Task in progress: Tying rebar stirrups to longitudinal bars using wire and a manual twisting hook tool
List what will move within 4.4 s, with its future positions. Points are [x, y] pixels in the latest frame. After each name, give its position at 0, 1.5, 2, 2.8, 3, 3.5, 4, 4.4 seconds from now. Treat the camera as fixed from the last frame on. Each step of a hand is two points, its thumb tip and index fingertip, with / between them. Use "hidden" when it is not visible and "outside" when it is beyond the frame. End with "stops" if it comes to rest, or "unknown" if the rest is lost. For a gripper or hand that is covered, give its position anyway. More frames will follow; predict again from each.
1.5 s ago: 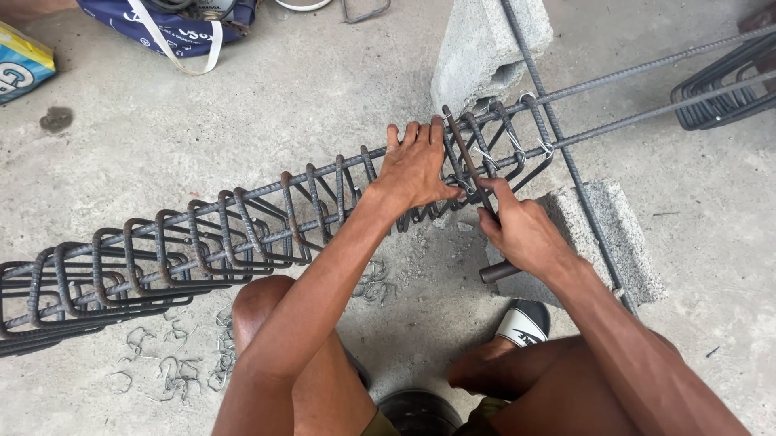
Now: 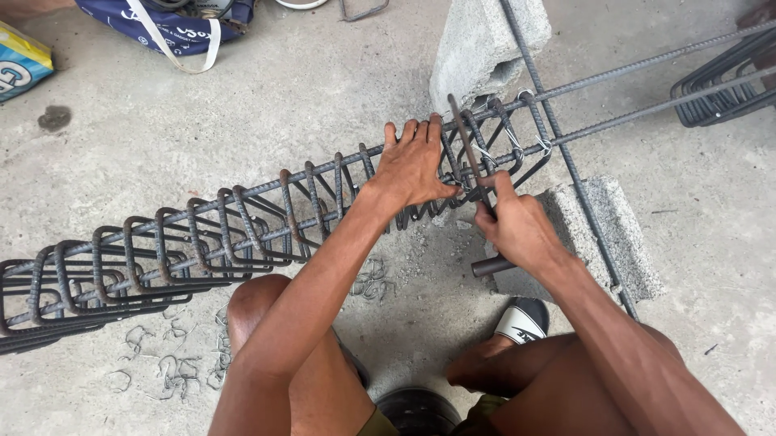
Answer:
T-handled steel hook tool: [479, 179] [526, 226] [516, 245] [487, 274] [484, 276] [492, 270] [496, 270] [489, 279]
left hand: [455, 190]/[433, 117] [468, 165]/[461, 167] [470, 158]/[459, 162] [470, 162]/[455, 170] [469, 162]/[453, 169] [474, 160]/[455, 171] [471, 158]/[456, 173] [474, 154]/[462, 162]
right hand: [479, 212]/[478, 189] [544, 278]/[538, 227] [539, 297]/[534, 250] [482, 325]/[483, 289] [485, 330]/[493, 303] [504, 328]/[510, 298] [510, 327]/[512, 295] [503, 326]/[504, 292]

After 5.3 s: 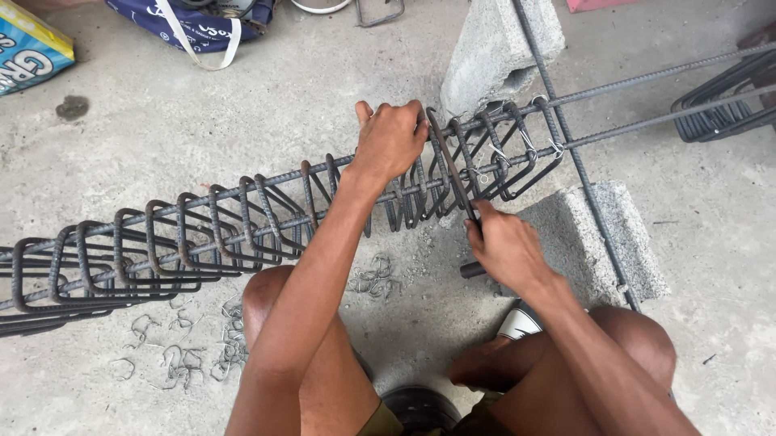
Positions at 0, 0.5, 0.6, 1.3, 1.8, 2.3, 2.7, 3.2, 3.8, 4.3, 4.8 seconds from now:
T-handled steel hook tool: [462, 194] [471, 183] [470, 179] [519, 172] [520, 167] [517, 169] [515, 170] [511, 178] [512, 184] stops
left hand: [423, 127]/[418, 129] [423, 127]/[416, 130] [424, 129]/[418, 130] [350, 295]/[346, 294] [371, 294]/[366, 281] [367, 293]/[367, 283] [367, 293]/[366, 285] [373, 294]/[372, 294] [378, 294]/[377, 291] [376, 290]/[373, 285] [371, 274]/[364, 286]
right hand: [471, 228]/[473, 210] [473, 219]/[476, 202] [476, 218]/[479, 200] [521, 218]/[523, 200] [523, 213]/[524, 193] [522, 211]/[525, 193] [519, 210]/[521, 193] [523, 218]/[520, 200] [523, 223]/[521, 204] stops

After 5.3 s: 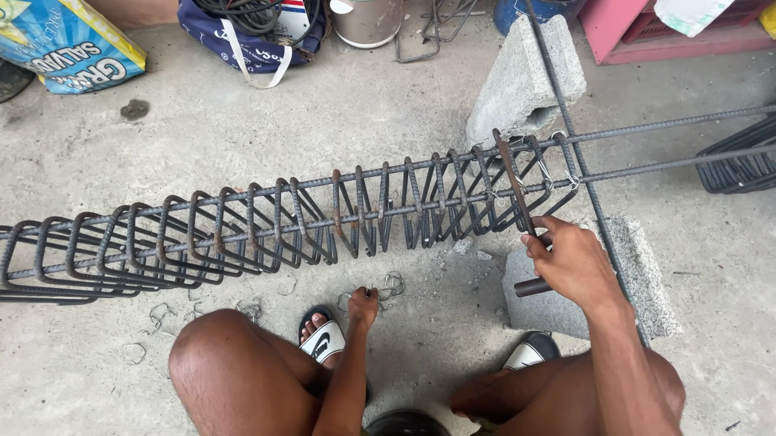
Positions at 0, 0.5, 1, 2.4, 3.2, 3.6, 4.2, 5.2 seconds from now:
T-handled steel hook tool: [523, 210] [520, 208] [476, 213] [490, 209] [517, 194] [513, 196] [508, 205] [616, 201]
piece of tie wire: [369, 293] hidden hidden [421, 200] [421, 200] [426, 202] [429, 201] [431, 191]
left hand: [376, 288]/[374, 297] [372, 287]/[367, 295] [398, 301]/[394, 303] [419, 206]/[410, 212] [419, 206]/[410, 211] [425, 206]/[414, 212] [424, 208]/[415, 212] [434, 162]/[432, 170]
right hand: [533, 245]/[532, 229] [532, 246]/[530, 229] [487, 252]/[487, 234] [493, 249]/[496, 230] [518, 237]/[520, 219] [514, 237]/[518, 217] [513, 241]/[515, 221] [622, 235]/[631, 221]

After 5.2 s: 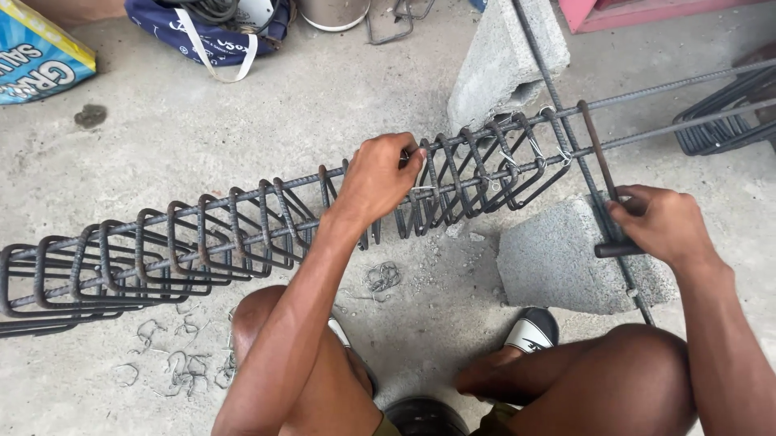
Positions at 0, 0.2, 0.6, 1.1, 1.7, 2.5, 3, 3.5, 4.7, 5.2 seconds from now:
piece of tie wire: [420, 185] [424, 183] [433, 183] [435, 189] [466, 180] [463, 225] [457, 215] [449, 207] [460, 191] [445, 192]
left hand: [420, 155]/[418, 164] [425, 153]/[422, 162] [425, 151]/[427, 163] [427, 169]/[438, 181] [448, 170]/[437, 191] [451, 229]/[437, 256] [440, 210]/[437, 230] [440, 197]/[437, 226] [449, 178]/[441, 164] [447, 178]/[434, 160]
right hand: [614, 211]/[621, 196] [613, 206]/[618, 195] [463, 196]/[461, 169] [449, 193]/[451, 192] [483, 171]/[470, 202] [475, 225]/[485, 255] [477, 216]/[482, 241] [455, 216]/[460, 218] [461, 192]/[473, 200] [457, 206]/[458, 202]

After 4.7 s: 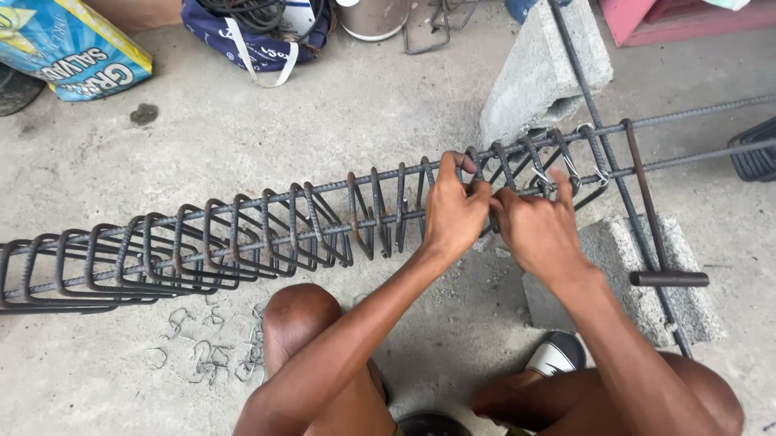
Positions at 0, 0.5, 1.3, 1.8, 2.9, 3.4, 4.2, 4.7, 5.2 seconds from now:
piece of tie wire: [490, 200] [474, 200] [479, 191] [476, 189] [496, 178] [485, 182] [490, 186] [496, 172] [485, 166]
left hand: [480, 186]/[472, 172] [478, 185]/[465, 167] [465, 167]/[461, 158] [462, 174]/[457, 161] [483, 144]/[497, 153] [466, 144]/[486, 175] [489, 154]/[485, 189] [479, 141]/[485, 172] [459, 127]/[463, 165]
right hand: [491, 201]/[503, 209] [486, 214]/[487, 211] [499, 191]/[511, 216] [483, 190]/[500, 188] [503, 195]/[490, 214] [499, 209]/[496, 220] [499, 191]/[507, 218] [507, 181]/[508, 207] [507, 203]/[499, 209]

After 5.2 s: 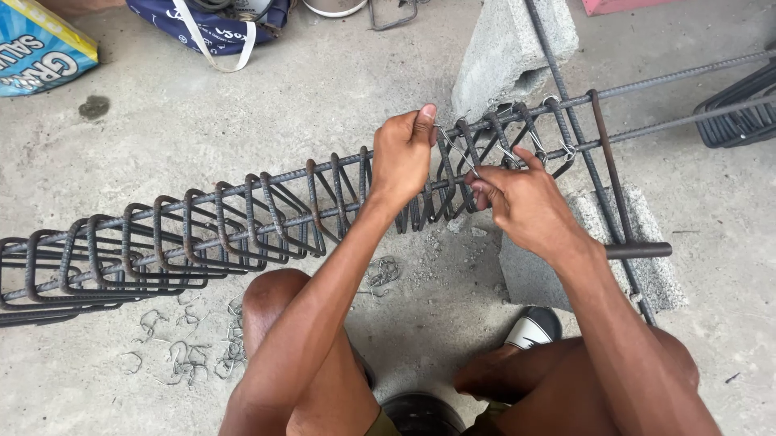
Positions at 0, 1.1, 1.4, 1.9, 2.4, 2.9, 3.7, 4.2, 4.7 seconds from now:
T-handled steel hook tool: [612, 172] [612, 172] [612, 172] [612, 172] [612, 172] [612, 172] [636, 145] [488, 203] [492, 192]
piece of tie wire: [456, 148] [486, 175] [486, 175] [486, 175] [486, 175] [474, 145] [400, 120] [383, 121] [383, 122]
left hand: [427, 108]/[433, 148] [435, 216]/[429, 128] [433, 213]/[422, 128] [405, 222]/[410, 123] [461, 185]/[441, 124] [472, 113]/[484, 117] [404, 80]/[419, 83] [387, 83]/[399, 75] [387, 86]/[399, 76]
right hand: [480, 185]/[473, 192] [554, 204]/[547, 198] [549, 215]/[539, 204] [541, 217]/[530, 206] [524, 181]/[523, 177] [501, 183]/[497, 174] [637, 170]/[633, 171] [490, 224]/[490, 230] [496, 214]/[490, 220]

